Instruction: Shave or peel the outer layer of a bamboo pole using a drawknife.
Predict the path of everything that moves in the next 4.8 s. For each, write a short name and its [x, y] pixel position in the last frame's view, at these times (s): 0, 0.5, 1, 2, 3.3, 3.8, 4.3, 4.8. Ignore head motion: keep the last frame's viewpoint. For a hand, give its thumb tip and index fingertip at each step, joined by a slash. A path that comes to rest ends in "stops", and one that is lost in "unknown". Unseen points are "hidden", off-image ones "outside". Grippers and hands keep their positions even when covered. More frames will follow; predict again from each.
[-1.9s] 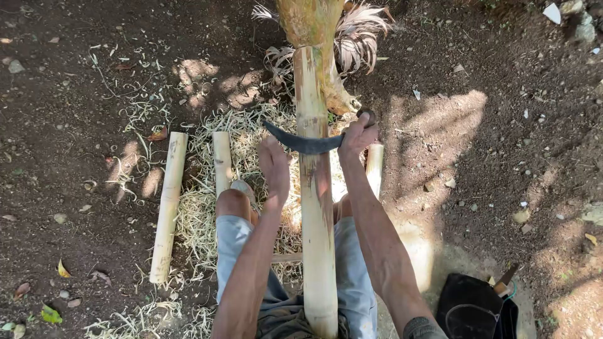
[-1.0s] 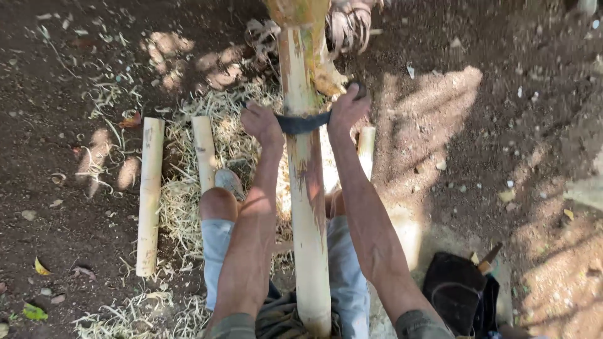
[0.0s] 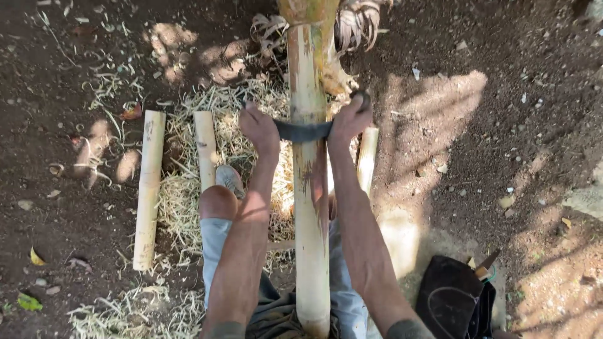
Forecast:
curved dark-bladed knife: [307, 133] [305, 128] [306, 132] [308, 135] [308, 153] [307, 137] [308, 120] [306, 149]
left hand: [251, 103]/[262, 109] [248, 101]/[261, 109] [249, 104]/[262, 110] [255, 105]/[268, 113] [257, 122]/[270, 128] [257, 99]/[266, 101] [260, 89]/[272, 98] [255, 129]/[268, 137]
right hand: [360, 92]/[355, 92] [360, 89]/[358, 93] [359, 94]/[358, 93] [356, 100]/[349, 103] [353, 121]/[346, 120] [353, 97]/[345, 96] [354, 91]/[346, 90] [359, 106]/[354, 107]

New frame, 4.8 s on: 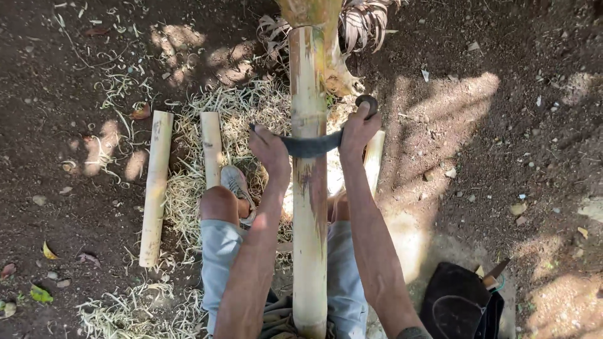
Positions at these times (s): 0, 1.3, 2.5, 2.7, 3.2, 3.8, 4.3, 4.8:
curved dark-bladed knife: [312, 147] [313, 131] [314, 128] [315, 135] [317, 152] [314, 137] [313, 134] [315, 125]
left hand: [260, 125]/[273, 133] [259, 108]/[272, 116] [257, 105]/[269, 114] [258, 109]/[271, 114] [263, 133]/[274, 137] [260, 119]/[272, 125] [256, 115]/[269, 120] [257, 102]/[269, 104]
right hand: [367, 103]/[362, 104] [370, 96]/[366, 96] [367, 89]/[363, 91] [368, 95]/[365, 93] [369, 111]/[367, 112] [366, 93]/[367, 96] [365, 87]/[363, 89] [368, 82]/[365, 85]

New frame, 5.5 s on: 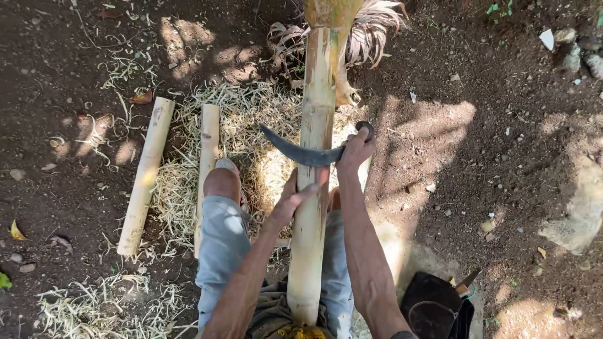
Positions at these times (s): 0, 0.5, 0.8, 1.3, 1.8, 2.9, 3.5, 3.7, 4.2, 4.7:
curved dark-bladed knife: [315, 157] [315, 156] [315, 127] [317, 109] [314, 108] [315, 111] [313, 105] [313, 105] [314, 103] [314, 85]
long, partly peeled bamboo pole: [312, 175] [309, 180] [314, 155] stops
left hand: [317, 190]/[310, 164] [318, 181]/[294, 157] [275, 102]/[281, 108] [273, 77]/[284, 85] [268, 79]/[279, 90] [268, 78]/[279, 85] [264, 75]/[275, 86] [264, 75]/[276, 85] [268, 67]/[278, 74] [265, 55]/[276, 60]
right hand: [364, 130]/[360, 128] [366, 125]/[364, 125] [368, 100]/[366, 104] [367, 82]/[365, 85] [367, 83]/[366, 88] [366, 80]/[365, 82] [366, 76]/[366, 79] [365, 77]/[361, 80] [364, 71]/[359, 76] [367, 56]/[365, 63]

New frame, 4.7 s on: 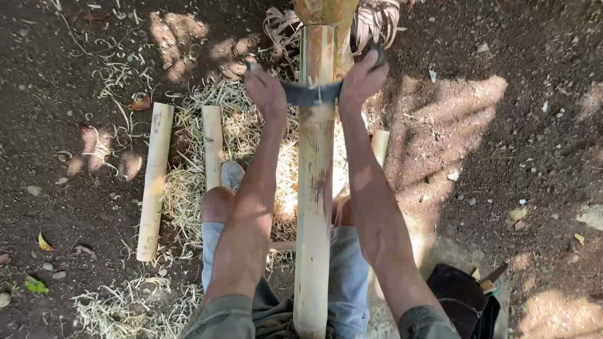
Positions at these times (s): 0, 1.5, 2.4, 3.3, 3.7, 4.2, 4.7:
curved dark-bladed knife: [314, 95] [310, 121] [311, 107] [310, 128] [309, 121] [313, 115] [313, 128]
left hand: [254, 69]/[268, 72] [255, 101]/[266, 106] [256, 86]/[270, 91] [256, 100]/[268, 108] [256, 96]/[268, 103] [259, 82]/[273, 89] [263, 92]/[272, 97]
right hand: [374, 56]/[373, 62] [366, 89]/[360, 91] [368, 68]/[365, 71] [362, 92]/[354, 96] [365, 85]/[356, 86] [368, 76]/[359, 79] [362, 96]/[353, 94]

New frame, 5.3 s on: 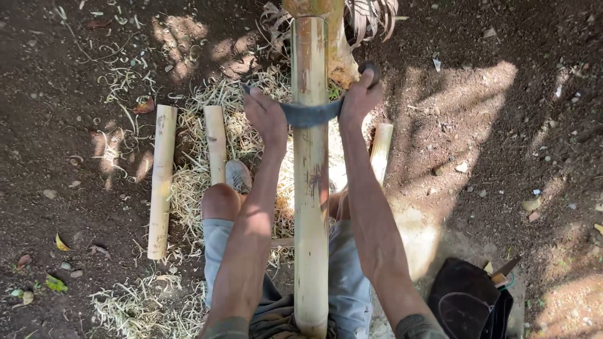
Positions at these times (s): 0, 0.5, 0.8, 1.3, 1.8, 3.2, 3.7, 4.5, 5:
curved dark-bladed knife: [312, 115] [310, 124] [308, 108] [318, 163] [336, 173] [393, 164] [390, 168] [358, 173] [330, 180]
long, partly peeled bamboo pole: [311, 173] [311, 173] [311, 173] [311, 173] [311, 173] [316, 184] [307, 185] [312, 200] [312, 202]
left hand: [254, 86]/[268, 96] [256, 105]/[267, 113] [250, 89]/[264, 97] [264, 133]/[275, 140] [274, 129]/[280, 142] [322, 262]/[318, 242] [309, 251]/[304, 231] [315, 264]/[305, 240] [309, 246]/[296, 221]
right hand: [367, 69]/[359, 70] [368, 64]/[368, 65] [367, 56]/[365, 60] [369, 125]/[380, 116] [339, 177]/[338, 170] [378, 188]/[370, 177] [377, 191]/[371, 181] [356, 204]/[356, 192] [355, 208]/[348, 191]

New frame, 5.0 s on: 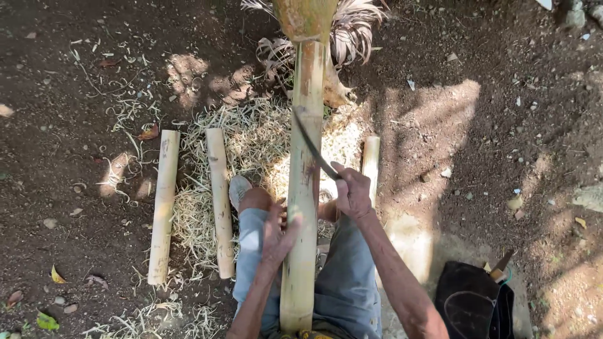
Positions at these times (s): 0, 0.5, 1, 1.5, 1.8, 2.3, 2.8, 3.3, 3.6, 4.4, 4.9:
curved dark-bladed knife: [318, 155] [306, 107] [316, 104] [314, 85] [313, 74] [315, 56] [313, 60] [313, 111] [311, 100] [310, 63] [308, 74]
long, partly peeled bamboo pole: [303, 184] [307, 158] stops
left hand: [303, 220]/[290, 202] [274, 67]/[276, 77] [274, 73]/[281, 80] [270, 53]/[279, 62] [270, 41]/[280, 50] [269, 27]/[280, 37] [266, 32]/[275, 42] [266, 86]/[276, 95] [266, 76]/[276, 82] [262, 43]/[272, 49] [261, 58]/[271, 62]
right hand: [340, 177]/[333, 164] [323, 104]/[325, 98] [368, 79]/[369, 83] [364, 58]/[358, 62] [364, 43]/[358, 50] [360, 25]/[356, 30] [359, 27]/[353, 35] [357, 75]/[358, 79] [356, 64]/[358, 67] [358, 23]/[356, 30] [353, 35]/[353, 41]

